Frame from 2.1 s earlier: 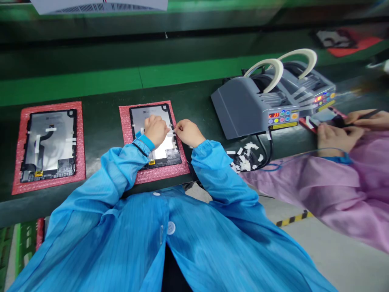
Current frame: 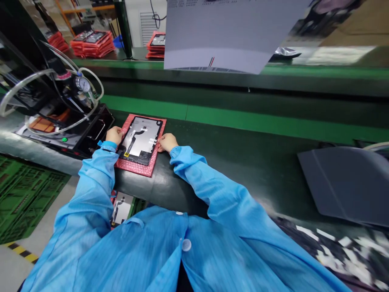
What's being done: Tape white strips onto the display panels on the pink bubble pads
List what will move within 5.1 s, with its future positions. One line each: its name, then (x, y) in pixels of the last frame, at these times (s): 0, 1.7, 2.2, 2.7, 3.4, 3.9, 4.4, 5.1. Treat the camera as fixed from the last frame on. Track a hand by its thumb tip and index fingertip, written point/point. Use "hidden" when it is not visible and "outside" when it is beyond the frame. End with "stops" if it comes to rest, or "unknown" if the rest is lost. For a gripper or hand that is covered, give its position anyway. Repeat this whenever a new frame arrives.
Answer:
left hand: (122, 133)/(122, 132) (211, 152)/(210, 153) (211, 152)/(211, 153) (210, 152)/(210, 151) (210, 146)/(209, 147) unknown

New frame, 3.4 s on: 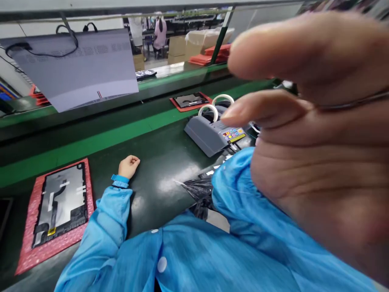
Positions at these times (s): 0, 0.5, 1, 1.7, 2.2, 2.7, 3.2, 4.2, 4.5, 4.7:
display panel on pink bubble pad: (190, 101) (190, 101) (190, 101) (190, 101) (170, 110) (147, 136) (157, 178) stops
white tape strip: hidden hidden (241, 147) hidden hidden (143, 118) (164, 168) (155, 163) (155, 163) hidden

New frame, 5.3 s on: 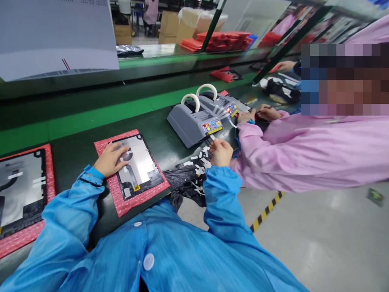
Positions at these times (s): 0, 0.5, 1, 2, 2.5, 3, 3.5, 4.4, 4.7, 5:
white tape strip: (213, 138) (212, 138) (171, 153) (152, 158) (152, 160) hidden hidden hidden hidden (147, 159)
white tape strip: hidden (223, 135) (182, 140) (159, 144) (157, 146) (150, 157) (150, 156) (150, 155) (148, 155) (145, 154)
left hand: (127, 161)/(128, 149) (128, 160)/(128, 149) (156, 156)/(154, 152) (147, 157)/(146, 162) (148, 159)/(147, 164) (146, 153)/(145, 155) (147, 153)/(145, 158) (148, 156)/(146, 157) (131, 158)/(130, 154) (105, 166)/(103, 169)
right hand: (215, 136)/(215, 142) (214, 134)/(222, 139) (173, 154)/(185, 145) (154, 156)/(159, 147) (155, 158)/(158, 148) (152, 160)/(153, 157) (152, 154)/(153, 157) (157, 161)/(150, 156) (158, 159)/(153, 157) (147, 161)/(148, 158)

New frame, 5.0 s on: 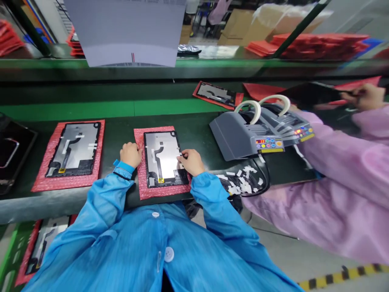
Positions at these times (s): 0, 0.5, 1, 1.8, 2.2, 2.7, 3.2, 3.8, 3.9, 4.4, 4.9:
display panel on pink bubble pad: (164, 159) (161, 160) (137, 156) (74, 151) stops
display panel on pink bubble pad: (216, 94) (216, 94) (216, 94) (196, 92) (191, 92) (180, 100) (158, 149) (154, 154) stops
white tape strip: hidden hidden hidden hidden hidden hidden (265, 160) (199, 144) (173, 140) (153, 142) hidden
left hand: (140, 150)/(137, 152) (136, 156)/(134, 157) (112, 152)/(114, 153) (111, 138)/(112, 132) (178, 111)/(176, 113) (178, 106)/(175, 104) (148, 159)/(145, 158) (147, 149)/(151, 146) (148, 150)/(153, 146) (148, 151)/(153, 145) (147, 151)/(152, 143)
right hand: (178, 158)/(179, 156) (176, 150)/(176, 154) (148, 143)/(150, 140) (200, 100)/(200, 99) (198, 103)/(197, 103) (175, 127)/(171, 126) (272, 162)/(261, 169) (203, 147)/(203, 151) (176, 141)/(176, 145) (156, 140)/(155, 142) (166, 141)/(168, 142)

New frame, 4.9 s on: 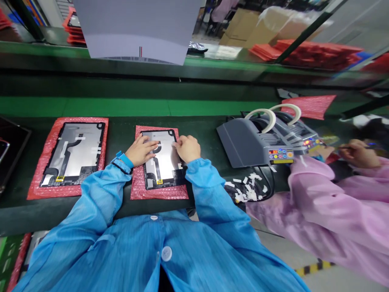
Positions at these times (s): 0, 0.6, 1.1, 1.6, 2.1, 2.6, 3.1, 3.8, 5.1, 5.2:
white tape strip: hidden (276, 166) (279, 166) (223, 165) (190, 158) (180, 156) (179, 157) hidden hidden hidden
white tape strip: hidden hidden (296, 168) (244, 156) (203, 146) (191, 143) (188, 144) (182, 153) (178, 153) (178, 153)
left hand: (154, 154)/(159, 146) (156, 151)/(159, 147) (172, 156)/(173, 153) (207, 165)/(203, 160) (185, 158)/(181, 161) (175, 155)/(173, 159) (175, 155)/(172, 159) (177, 149)/(175, 152) (174, 152)/(173, 155) (174, 152)/(172, 156)
right hand: (174, 144)/(177, 146) (282, 164)/(277, 172) (287, 163)/(290, 172) (229, 168)/(243, 161) (194, 159)/(205, 150) (183, 155)/(190, 146) (184, 157)/(186, 146) (184, 157)/(184, 155) (180, 153)/(178, 155) (180, 152)/(179, 154)

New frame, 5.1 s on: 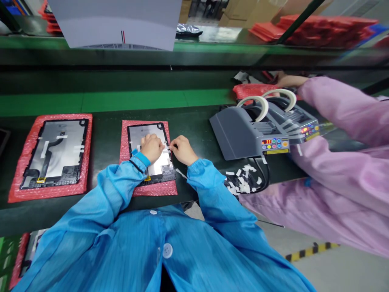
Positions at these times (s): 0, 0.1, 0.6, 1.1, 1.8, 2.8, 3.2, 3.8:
display panel on pink bubble pad: (150, 154) (150, 154) (150, 154) (149, 155) (70, 147) (65, 149) stops
left hand: (162, 146)/(161, 150) (162, 146)/(161, 150) (156, 146)/(155, 144) (123, 153)/(122, 155) (25, 143)/(28, 145) (163, 150)/(161, 147) (157, 133)/(154, 134) (158, 133)/(154, 135)
right hand: (169, 147)/(168, 149) (169, 146)/(168, 149) (174, 155)/(166, 151) (162, 149)/(166, 152) (82, 147)/(82, 140) (251, 161)/(246, 167) (272, 154)/(262, 162) (280, 156)/(270, 162)

